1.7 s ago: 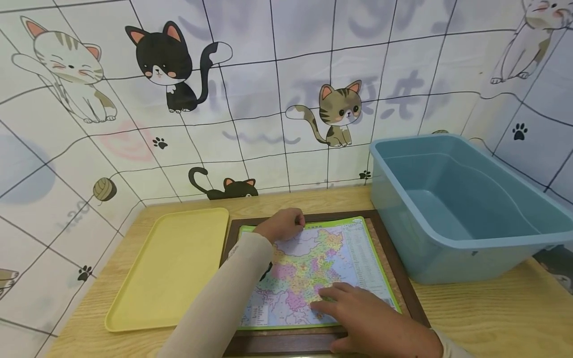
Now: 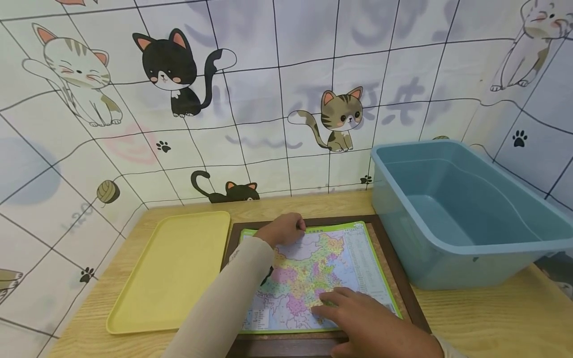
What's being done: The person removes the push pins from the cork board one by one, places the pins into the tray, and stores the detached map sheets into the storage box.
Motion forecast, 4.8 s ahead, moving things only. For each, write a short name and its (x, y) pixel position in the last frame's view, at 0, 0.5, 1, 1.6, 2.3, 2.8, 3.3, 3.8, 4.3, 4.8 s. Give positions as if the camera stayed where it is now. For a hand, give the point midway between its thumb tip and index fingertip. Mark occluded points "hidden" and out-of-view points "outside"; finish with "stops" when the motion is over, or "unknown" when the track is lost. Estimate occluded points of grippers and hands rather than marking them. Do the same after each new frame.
small silver push pin: hidden hidden hidden hidden hidden hidden (296, 228) (290, 224) (274, 218) (250, 220)
left hand: (308, 232) (307, 231) (307, 231) (308, 232) (308, 233) (306, 236) (306, 238) (300, 233) (285, 227) (259, 228)

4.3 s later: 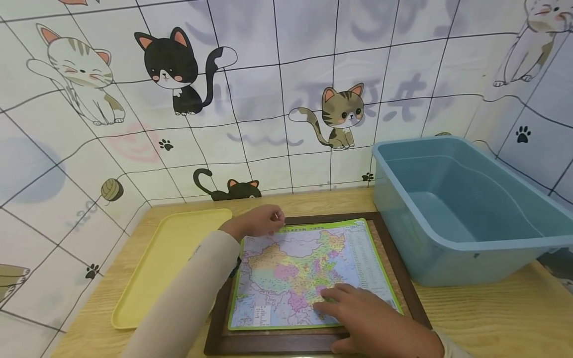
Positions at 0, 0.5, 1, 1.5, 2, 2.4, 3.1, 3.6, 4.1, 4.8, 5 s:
small silver push pin: (276, 216) (252, 217) (232, 224) (217, 231) (211, 238) (211, 240) (212, 241) (219, 248) hidden hidden hidden
left hand: (286, 225) (260, 225) (240, 230) (228, 238) (222, 248) (221, 249) (221, 249) (222, 244) (229, 234) (243, 240) (243, 242)

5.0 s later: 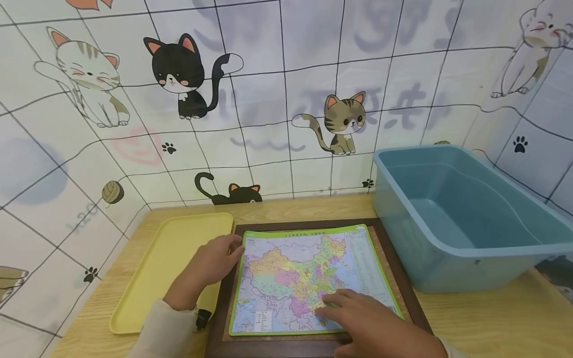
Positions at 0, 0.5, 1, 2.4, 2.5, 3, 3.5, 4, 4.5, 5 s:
left hand: (245, 246) (247, 255) (248, 253) (253, 246) (253, 244) (249, 234) stops

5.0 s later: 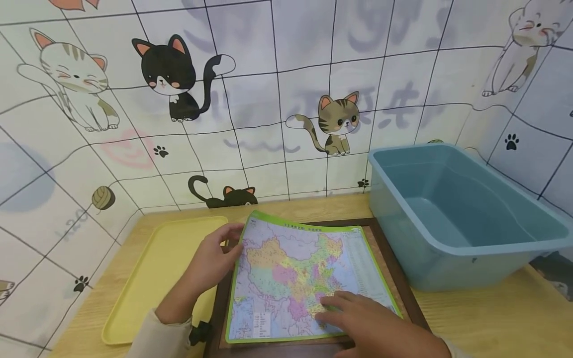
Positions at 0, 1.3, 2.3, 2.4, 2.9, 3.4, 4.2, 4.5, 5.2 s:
green-bordered map sheet: (306, 278) (305, 278) (305, 278) (305, 277) (308, 271) (310, 264) (303, 248) (298, 239) (300, 215)
left hand: (249, 236) (249, 234) (248, 235) (248, 235) (246, 232) (242, 229) (230, 221) (224, 215) (219, 199)
right hand: (328, 341) (429, 287) (471, 265) (471, 264) (477, 263) stops

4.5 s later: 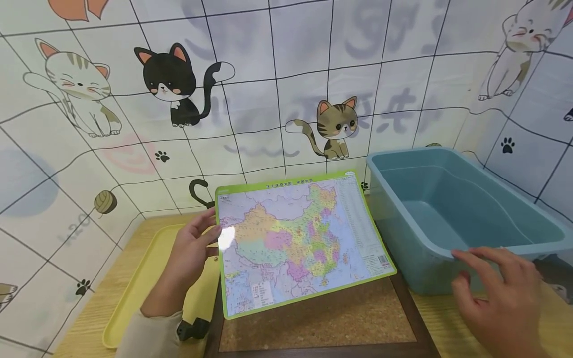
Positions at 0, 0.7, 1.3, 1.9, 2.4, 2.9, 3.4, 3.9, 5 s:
green-bordered map sheet: (296, 241) (297, 217) (329, 196) (366, 187) (384, 185) (394, 189) (403, 193) (413, 198) (413, 207)
left hand: (224, 217) (219, 202) (246, 184) (285, 164) (310, 155) (328, 154) (344, 156) (358, 158) (374, 162)

